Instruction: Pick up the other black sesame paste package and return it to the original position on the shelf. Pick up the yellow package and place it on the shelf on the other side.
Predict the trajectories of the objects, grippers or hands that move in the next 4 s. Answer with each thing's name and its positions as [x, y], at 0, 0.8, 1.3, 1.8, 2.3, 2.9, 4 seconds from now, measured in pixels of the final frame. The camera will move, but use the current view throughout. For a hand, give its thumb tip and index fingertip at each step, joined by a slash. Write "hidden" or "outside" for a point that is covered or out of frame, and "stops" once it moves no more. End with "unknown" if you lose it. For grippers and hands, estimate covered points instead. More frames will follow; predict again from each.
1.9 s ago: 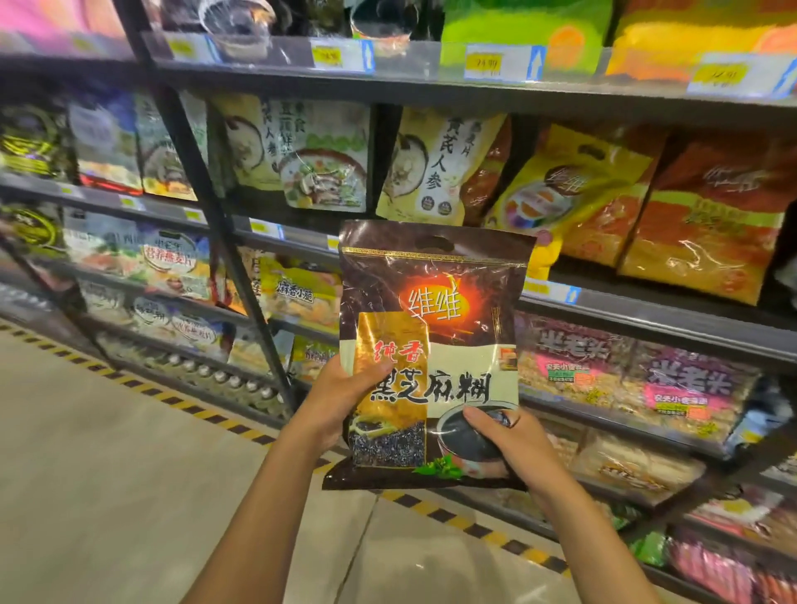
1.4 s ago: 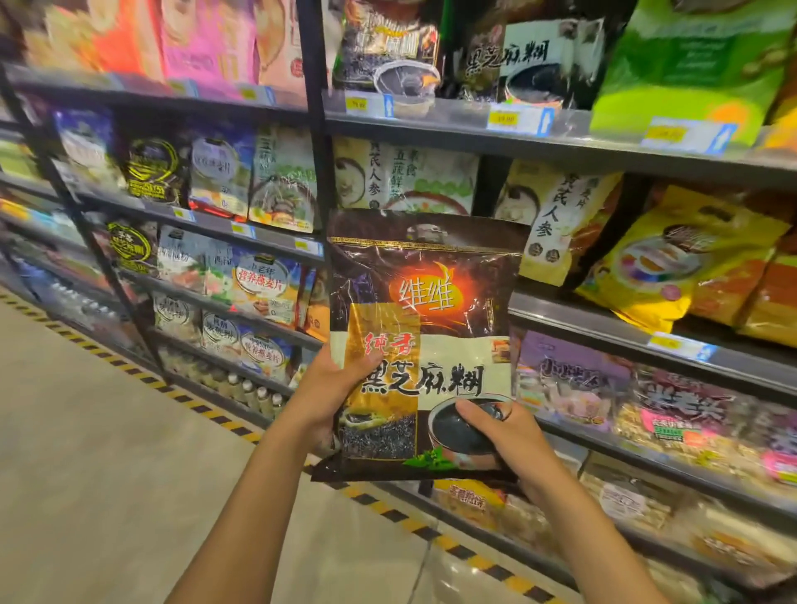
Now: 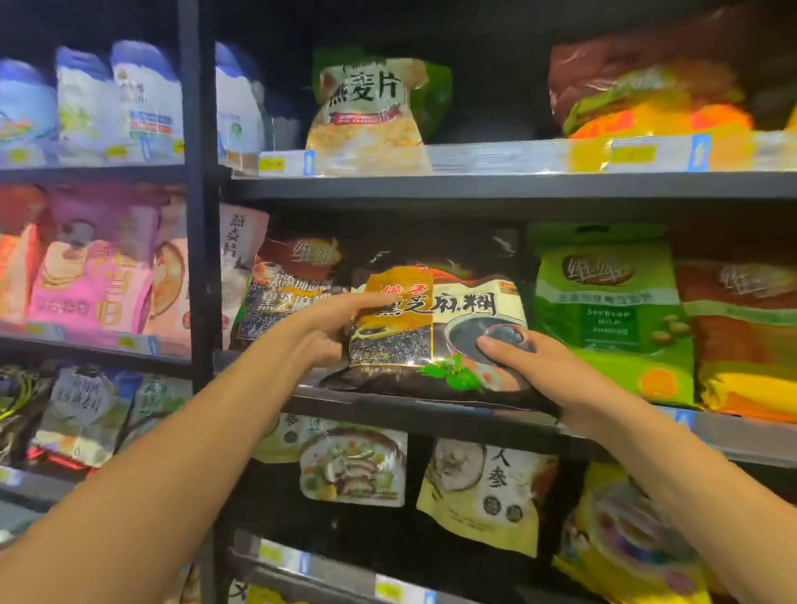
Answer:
left hand: [402, 307]/[400, 312] [406, 341]/[382, 325] [410, 370]/[407, 380] [409, 362]/[410, 371] [419, 356]/[406, 372] [404, 424]/[399, 373] outside/[475, 559]
right hand: [479, 339]/[472, 343] [461, 352]/[467, 353] [456, 372]/[458, 387] [450, 367]/[451, 375] [440, 361]/[454, 379] [473, 381]/[472, 368] outside

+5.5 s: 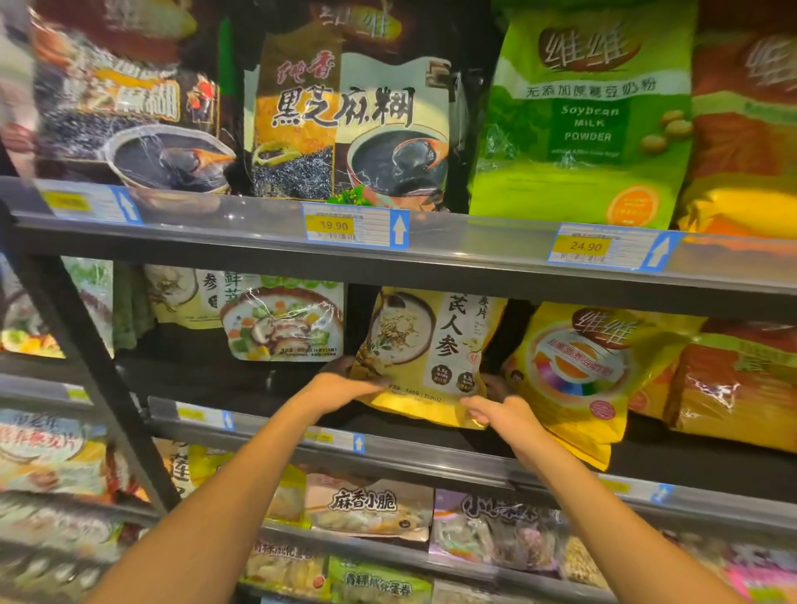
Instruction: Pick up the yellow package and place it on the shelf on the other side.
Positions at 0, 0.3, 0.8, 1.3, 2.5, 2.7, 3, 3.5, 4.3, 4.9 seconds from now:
yellow ginseng oatmeal package: [427, 351] [422, 353] [339, 473] outside hidden hidden outside outside outside outside
left hand: [390, 380]/[378, 367] [377, 364]/[365, 361] [289, 462]/[320, 473] outside unknown
right hand: [462, 398]/[476, 403] [474, 391]/[476, 386] [408, 523]/[425, 499] outside outside outside outside outside outside outside

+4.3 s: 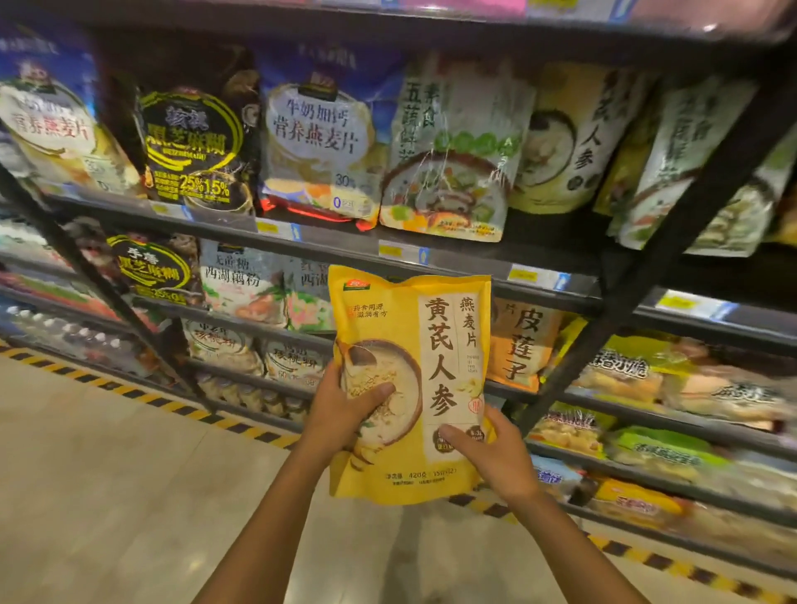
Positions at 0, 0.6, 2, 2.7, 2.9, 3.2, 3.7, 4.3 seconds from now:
yellow ginseng oatmeal package: [411, 384] [490, 277] [575, 184] [564, 178] [565, 179] [569, 174] stops
left hand: [389, 385]/[363, 355] [471, 273]/[447, 243] [572, 178]/[534, 149] [511, 225]/[505, 214] [508, 239]/[506, 221] [507, 238]/[509, 218] [514, 239]/[519, 219] [493, 280]/[502, 249]
right hand: [440, 432]/[453, 406] [509, 327]/[525, 311] [535, 241]/[626, 211] [524, 230]/[593, 225] [525, 225]/[600, 223] [527, 218]/[617, 193] [525, 211]/[615, 182] [525, 213]/[612, 181]

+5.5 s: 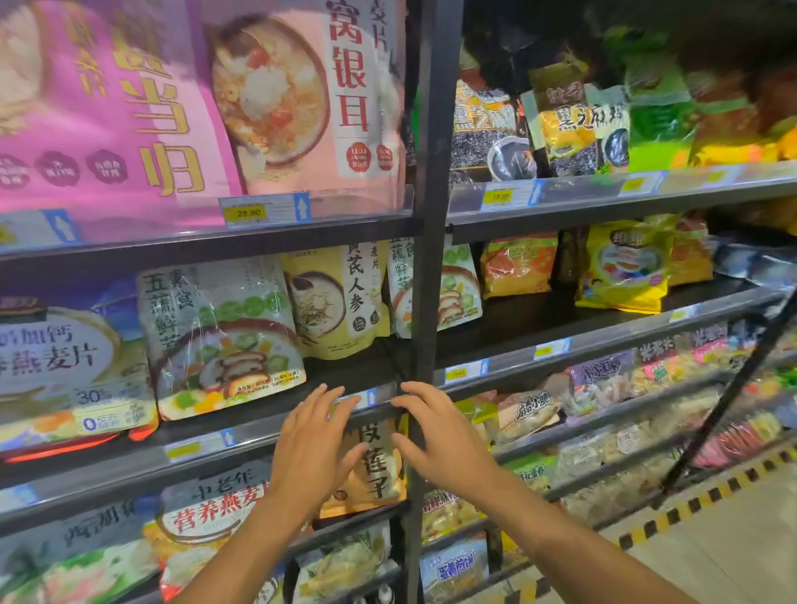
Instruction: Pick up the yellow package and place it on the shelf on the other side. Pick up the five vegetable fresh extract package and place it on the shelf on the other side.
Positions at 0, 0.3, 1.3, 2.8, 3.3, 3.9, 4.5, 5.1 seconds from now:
white and green five vegetable oatmeal package: [442, 284] [442, 284] [442, 284] [472, 304] [505, 298] [534, 412] outside outside
left hand: [371, 452]/[355, 403] [475, 465]/[455, 404] [487, 317]/[432, 328] [477, 330]/[450, 327] [523, 313]/[481, 320] [525, 427]/[497, 421] outside outside
right hand: [399, 434]/[398, 399] [522, 447]/[523, 399] [514, 328]/[525, 311] [517, 311]/[503, 305] [559, 296]/[537, 309] [599, 442]/[573, 409] outside outside

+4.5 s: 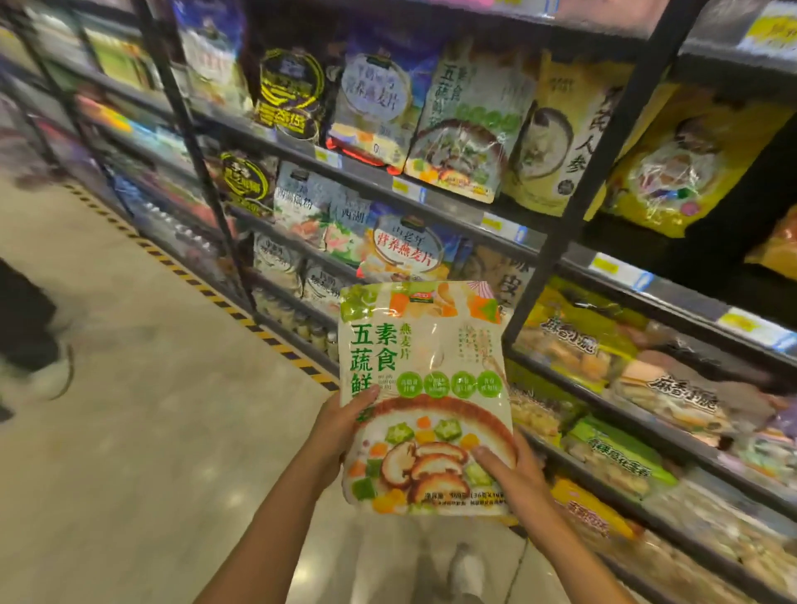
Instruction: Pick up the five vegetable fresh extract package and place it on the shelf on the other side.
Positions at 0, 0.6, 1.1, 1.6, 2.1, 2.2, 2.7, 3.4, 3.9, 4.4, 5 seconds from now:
white and green five vegetable oatmeal package: [426, 396] [272, 356] [246, 267] [330, 199] [378, 144] [385, 138] [430, 100] [440, 107] [442, 111] [447, 111] [431, 104]
left hand: [380, 390]/[383, 382] [234, 370]/[239, 369] [213, 283]/[216, 283] [305, 212]/[310, 213] [371, 155]/[378, 157] [381, 152]/[387, 149] [419, 108]/[423, 115] [407, 156]/[409, 142] [412, 165]/[408, 152] [419, 163]/[410, 153] [399, 166]/[399, 149]
right hand: [471, 446]/[487, 420] [329, 392]/[345, 370] [293, 300]/[314, 297] [358, 245]/[380, 244] [406, 208]/[425, 202] [411, 193]/[433, 195] [463, 155]/[480, 151] [461, 171]/[483, 167] [449, 182]/[485, 179] [455, 181]/[487, 180] [448, 175]/[492, 177]

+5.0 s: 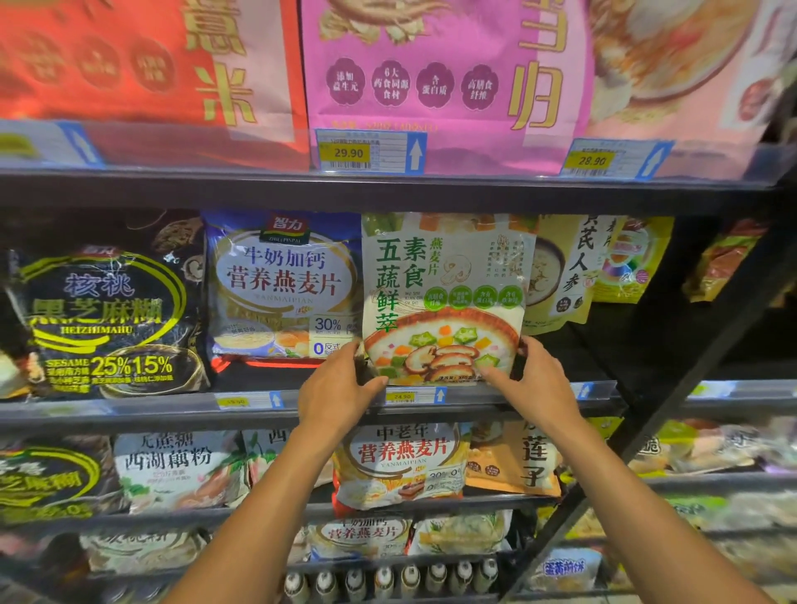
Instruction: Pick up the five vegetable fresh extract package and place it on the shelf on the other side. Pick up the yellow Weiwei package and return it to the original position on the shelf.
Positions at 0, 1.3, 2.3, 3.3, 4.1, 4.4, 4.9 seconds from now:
white and green five vegetable oatmeal package: [446, 300] [484, 316] stops
left hand: [390, 376]/[365, 346] outside outside outside outside outside outside
right hand: [478, 367]/[518, 340] outside outside outside outside outside outside

